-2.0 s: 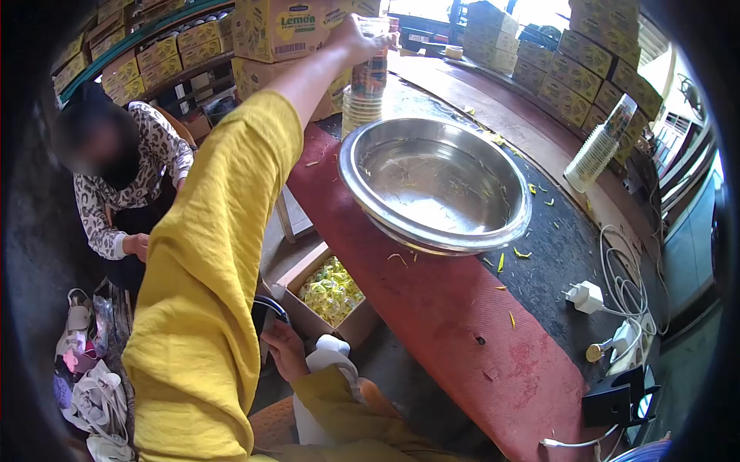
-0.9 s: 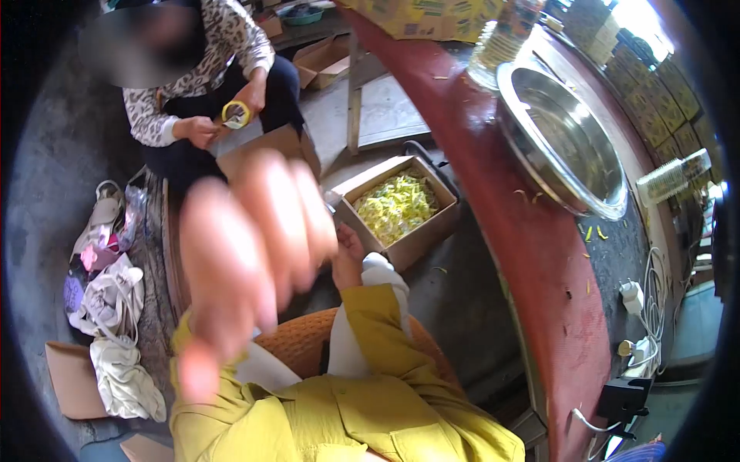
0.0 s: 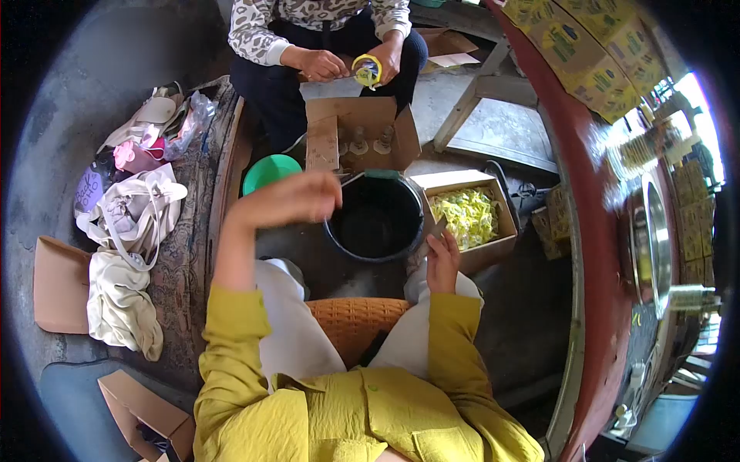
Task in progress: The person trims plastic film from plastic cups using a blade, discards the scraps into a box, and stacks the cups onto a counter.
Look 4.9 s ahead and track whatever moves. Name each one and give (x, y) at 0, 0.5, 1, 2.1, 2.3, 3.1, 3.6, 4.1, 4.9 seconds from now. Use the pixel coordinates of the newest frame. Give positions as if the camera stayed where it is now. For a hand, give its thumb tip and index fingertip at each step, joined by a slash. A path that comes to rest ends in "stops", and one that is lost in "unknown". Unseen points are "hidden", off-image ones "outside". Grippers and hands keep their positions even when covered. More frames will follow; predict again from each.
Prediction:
small metal blade: (435, 234) (426, 224) (429, 238) (409, 215) (385, 192) (384, 213) (383, 226) (366, 189) (360, 195)
plastic cup with yellow lemon film lid: hidden hidden (317, 153) (290, 110) (278, 147) (301, 183) (327, 178) (358, 197) (356, 201)
black bucket with wire handle: (373, 217) (373, 217) (373, 217) (373, 217) (373, 218) (372, 219) (360, 229) stops
left hand: (333, 207)/(338, 205) (347, 178)/(347, 170) (317, 166)/(306, 151) (293, 115)/(254, 98) (282, 144)/(240, 127) (313, 181)/(268, 160) (341, 193)/(304, 151) (360, 217)/(344, 157) (357, 223)/(344, 161)
right hand: (430, 238)/(439, 228) (419, 230)/(429, 219) (427, 237)/(438, 226) (402, 227)/(433, 191) (392, 204)/(398, 154) (380, 279)/(378, 246) (395, 237)/(391, 214) (381, 196)/(369, 182) (374, 207)/(356, 197)

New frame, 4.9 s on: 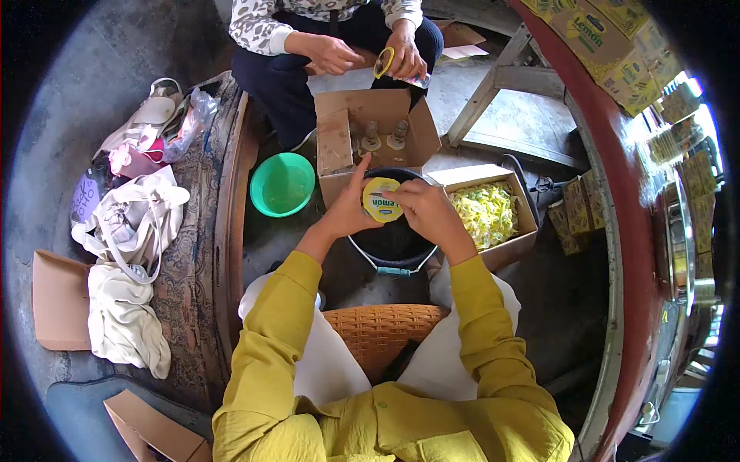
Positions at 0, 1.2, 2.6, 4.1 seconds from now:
small metal blade: (390, 193) (402, 186) (399, 191) (440, 188)
plastic cup with yellow lemon film lid: (383, 200) (389, 190) (390, 192) (364, 209)
left hand: (384, 225)/(368, 155) (401, 207)/(363, 157) (402, 208)/(367, 157) (377, 212)/(380, 168)
right hand: (405, 207)/(386, 196) (410, 195)/(403, 179) (408, 200)/(399, 190) (449, 197)/(442, 181)

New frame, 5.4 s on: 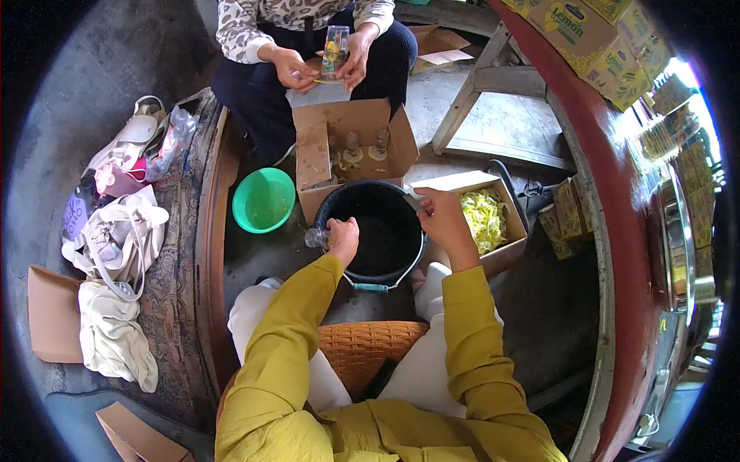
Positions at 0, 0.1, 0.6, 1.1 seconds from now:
plastic cup with yellow lemon film lid: (327, 237) (331, 234) (336, 251) (344, 253)
left hand: (347, 232)/(347, 226) (350, 227)/(350, 222) (353, 249)/(351, 245) (357, 261)/(355, 249)

